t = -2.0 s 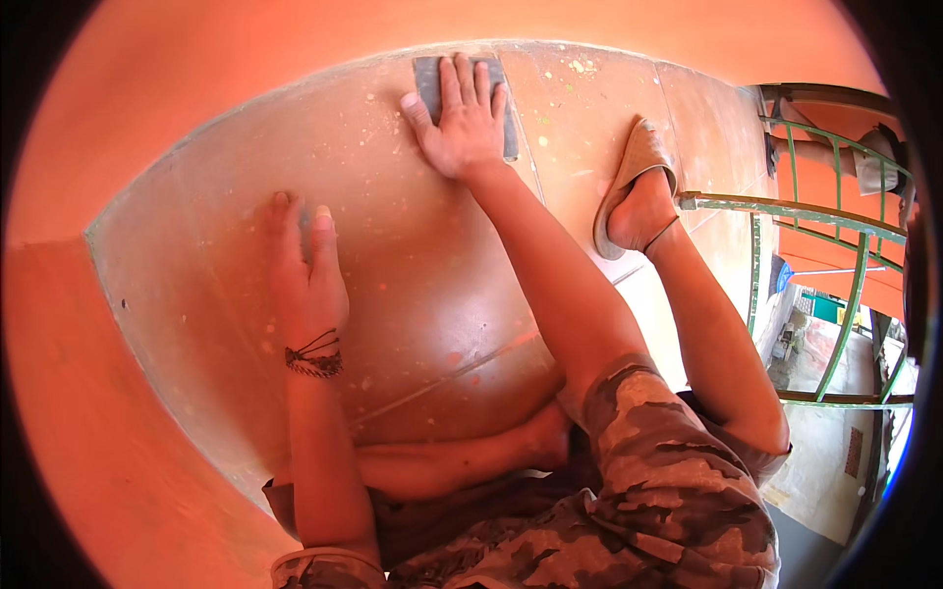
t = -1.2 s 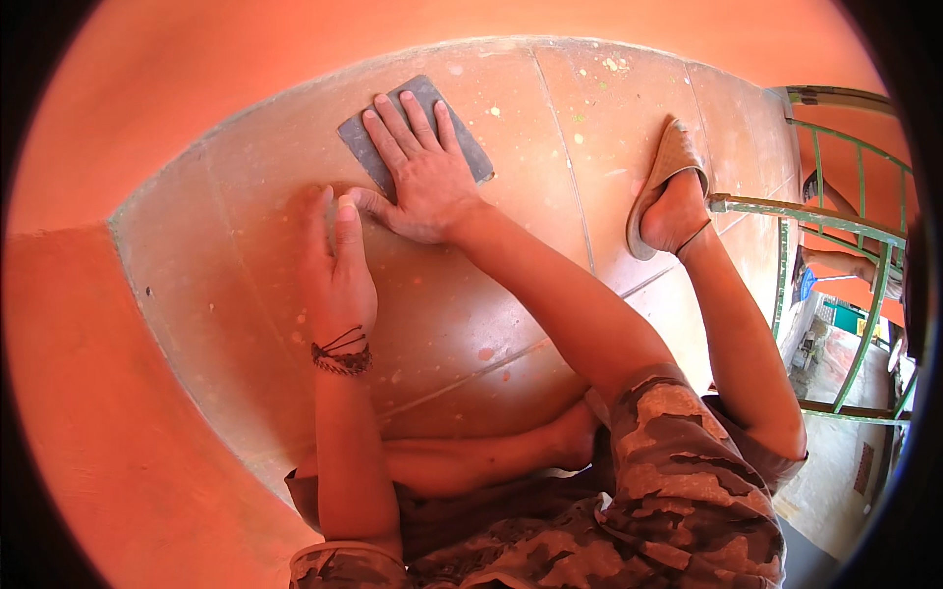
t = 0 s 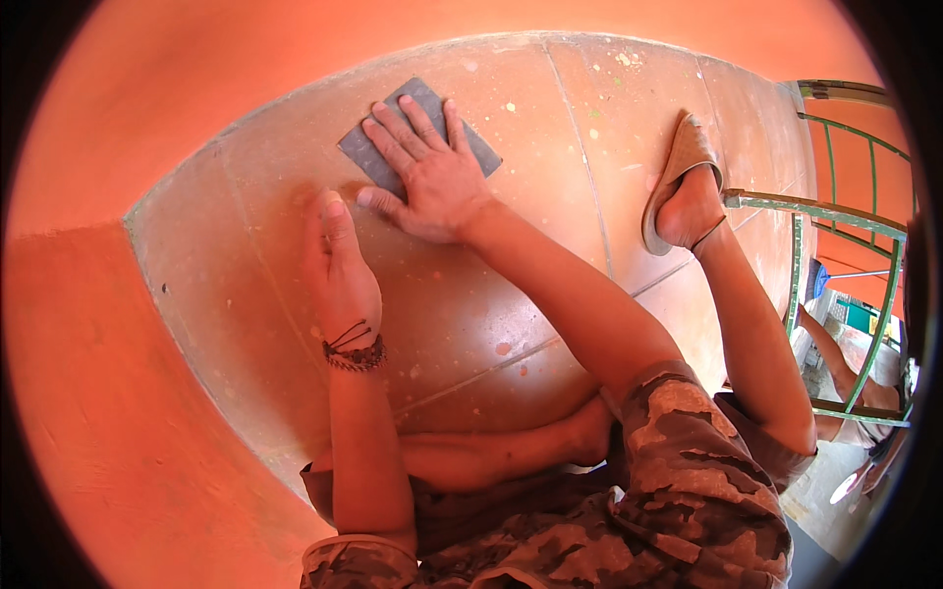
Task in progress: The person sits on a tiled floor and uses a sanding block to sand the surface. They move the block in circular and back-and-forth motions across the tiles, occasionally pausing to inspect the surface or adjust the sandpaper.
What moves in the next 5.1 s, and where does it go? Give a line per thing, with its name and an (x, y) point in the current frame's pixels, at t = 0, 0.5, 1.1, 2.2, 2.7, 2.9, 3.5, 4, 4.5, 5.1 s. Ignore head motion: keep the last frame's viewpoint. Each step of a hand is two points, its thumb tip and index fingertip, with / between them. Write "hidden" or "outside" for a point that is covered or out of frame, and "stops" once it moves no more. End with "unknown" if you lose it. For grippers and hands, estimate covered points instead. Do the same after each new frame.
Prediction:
gray sandpaper block: (421, 150) (440, 161) (514, 135) (297, 195) (298, 246) (359, 221) (440, 151) (446, 196) (449, 197) (474, 182)
left hand: (335, 202)/(332, 191) (325, 198)/(326, 187) (312, 194)/(312, 184) (322, 174)/(285, 144) (320, 214)/(281, 199) (381, 201)/(320, 170) (480, 162)/(430, 122) (480, 177)/(430, 133) (483, 182)/(431, 137) (517, 177)/(462, 129)
right hand: (370, 167)/(404, 94) (405, 155)/(446, 90) (436, 155)/(470, 99) (537, 206)/(568, 175) (522, 220)/(557, 186) (553, 217)/(577, 180) (575, 233)/(600, 199) (578, 229)/(604, 196) unknown

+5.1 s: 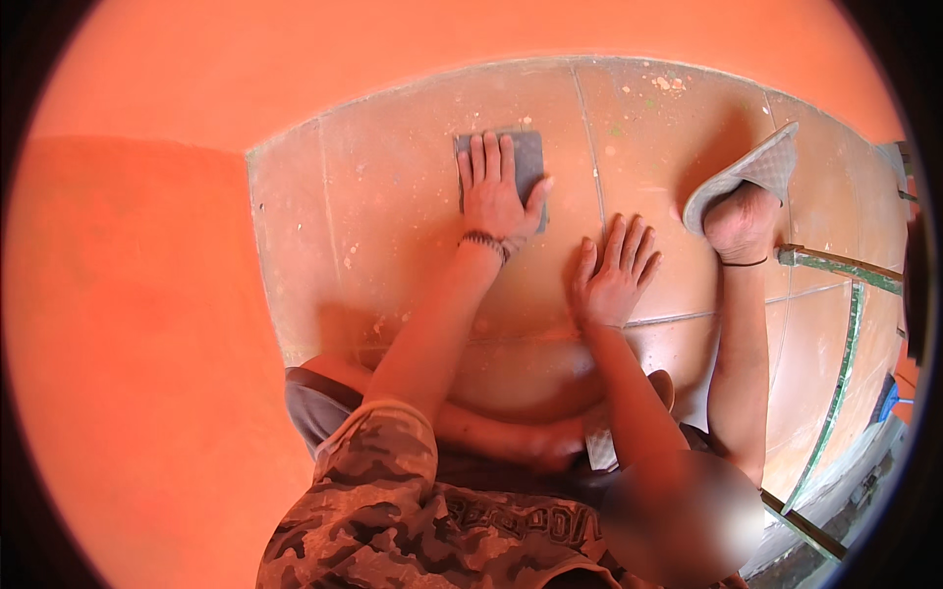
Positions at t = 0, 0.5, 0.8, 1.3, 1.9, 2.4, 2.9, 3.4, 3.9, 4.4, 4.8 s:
gray sandpaper block: (501, 183) (493, 165) (491, 169) (507, 232) (514, 219) (516, 159) (517, 172) (536, 201) (531, 159) (523, 145) (529, 173)
left hand: (540, 185)/(497, 138) (547, 186)/(497, 137) (551, 189)/(498, 138) (554, 223)/(503, 171) (558, 212)/(515, 161) (560, 174)/(518, 125) (558, 175)/(513, 128) (579, 201)/(542, 149) (571, 158)/(529, 111) (572, 158)/(529, 107) (573, 179)/(530, 124)

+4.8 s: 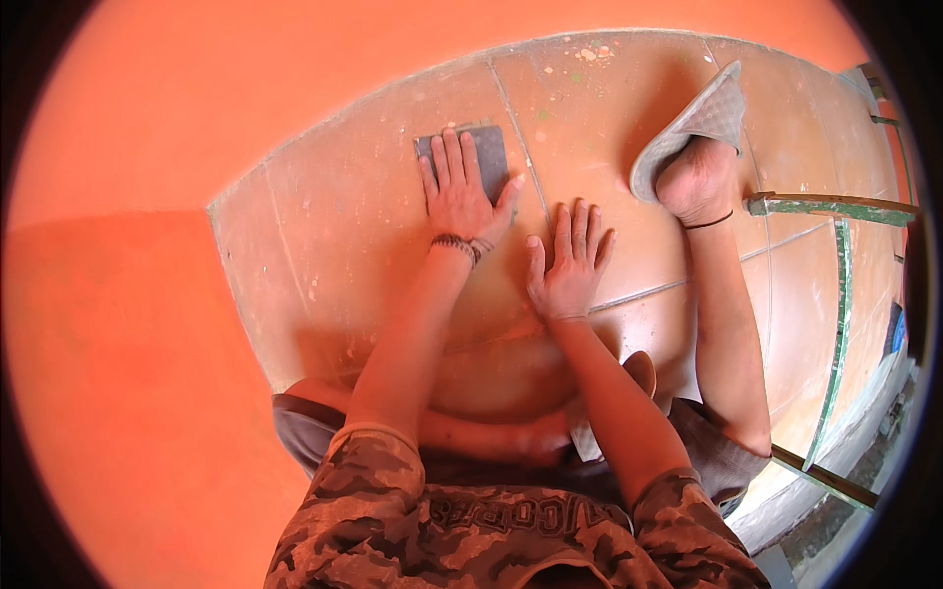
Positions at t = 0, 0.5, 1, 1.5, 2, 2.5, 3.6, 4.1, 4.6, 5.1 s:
gray sandpaper block: (464, 177) (438, 134) (434, 139) (425, 146) (431, 146) (428, 149) (459, 134) (522, 253) (545, 216) (544, 211)
left hand: (510, 173)/(456, 128) (504, 144)/(437, 106) (508, 153)/(444, 106) (496, 166)/(440, 111) (492, 173)/(443, 118) (491, 168)/(445, 117) (521, 168)/(469, 122) (492, 235)/(474, 199) (385, 226)/(341, 196) (384, 224)/(340, 195)
right hand: (531, 241)/(564, 208) (529, 244)/(563, 210) (528, 241)/(562, 207) (527, 240)/(561, 206) (525, 242)/(559, 206) (529, 241)/(557, 206) (519, 246)/(559, 206) (529, 224)/(566, 192) (526, 191)/(550, 154) (510, 193)/(543, 147)

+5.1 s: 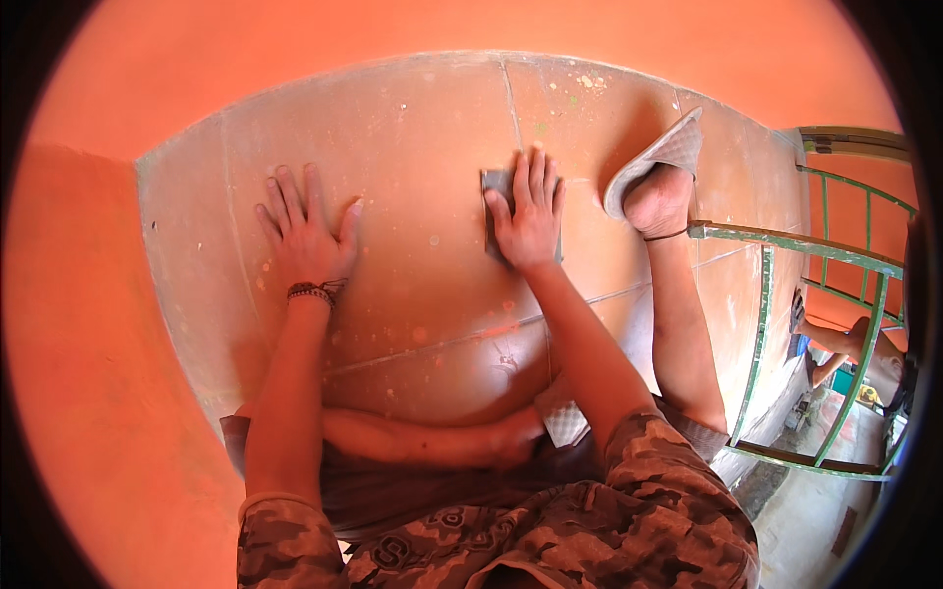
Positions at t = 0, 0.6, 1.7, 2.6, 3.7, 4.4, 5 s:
gray sandpaper block: (520, 215) (503, 237) (491, 207) (533, 118) (499, 146) (466, 185) (473, 179)
left hand: (353, 206)/(309, 166) (354, 206)/(308, 170) (396, 225)/(349, 174) (392, 224)/(344, 180) (360, 213)/(320, 184) (335, 215)/(300, 185) (292, 217)/(266, 192)
right hand: (490, 193)/(529, 155) (469, 209)/(495, 164) (453, 178)/(496, 127) (498, 102)/(533, 74) (451, 126)/(493, 83) (437, 159)/(464, 113) (444, 155)/(468, 117)

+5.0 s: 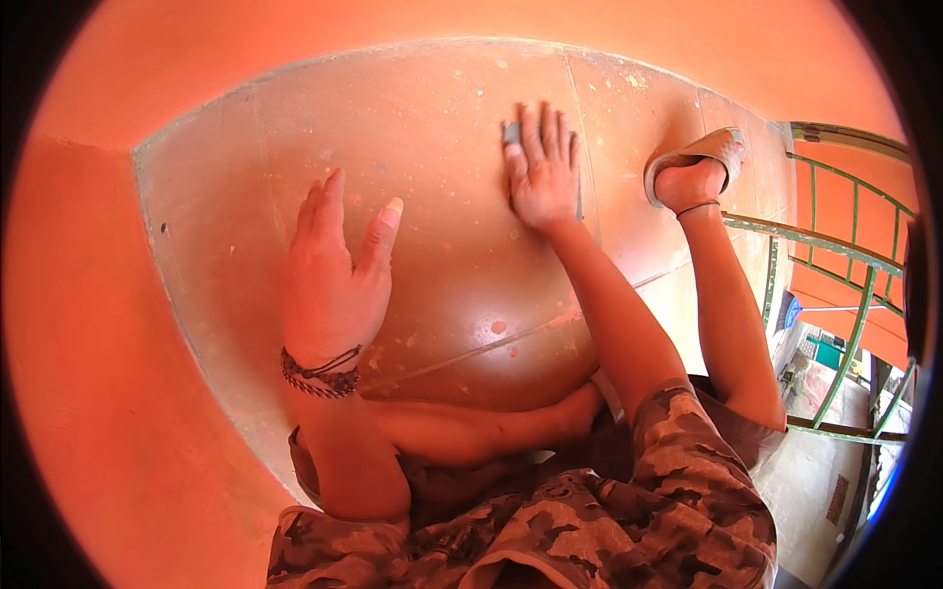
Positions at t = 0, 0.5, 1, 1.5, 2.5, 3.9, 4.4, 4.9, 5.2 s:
gray sandpaper block: (541, 171) (427, 144) (437, 150) (376, 140) (348, 154) (307, 210) (314, 152) (309, 252) (312, 224)
left hand: (390, 210)/(336, 179) (367, 210)/(322, 184) (353, 211)/(310, 188) (264, 194)/(249, 176) (265, 195)/(253, 183) (307, 231)/(300, 225) (434, 233)/(421, 228) (415, 214)/(399, 202) (401, 212)/(386, 194)
right hand: (514, 146)/(534, 108) (385, 120)/(403, 71) (390, 132)/(409, 85) (341, 113)/(376, 68) (316, 147)/(329, 98) (271, 197)/(280, 144) (267, 176)/(278, 126) (269, 229)/(277, 176) unknown

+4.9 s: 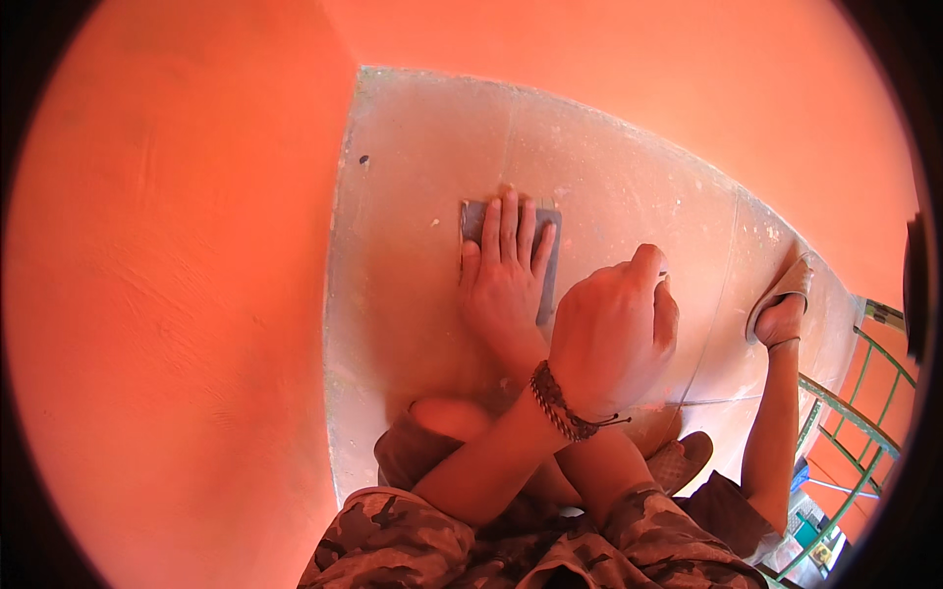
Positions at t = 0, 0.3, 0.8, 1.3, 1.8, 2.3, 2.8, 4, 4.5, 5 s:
gray sandpaper block: (508, 259) (524, 237) (548, 203) (495, 276) (536, 220) (524, 271) (530, 259) (518, 199) (516, 199) (528, 237)
left hand: (666, 293)/(662, 280) (660, 288)/(657, 269) (673, 296)/(670, 273) (676, 287)/(671, 268) (661, 284)/(660, 256) (561, 258)/(526, 219) (556, 251)/(532, 201) (552, 215)/(525, 158) (548, 206)/(523, 152) (550, 229)/(527, 177)

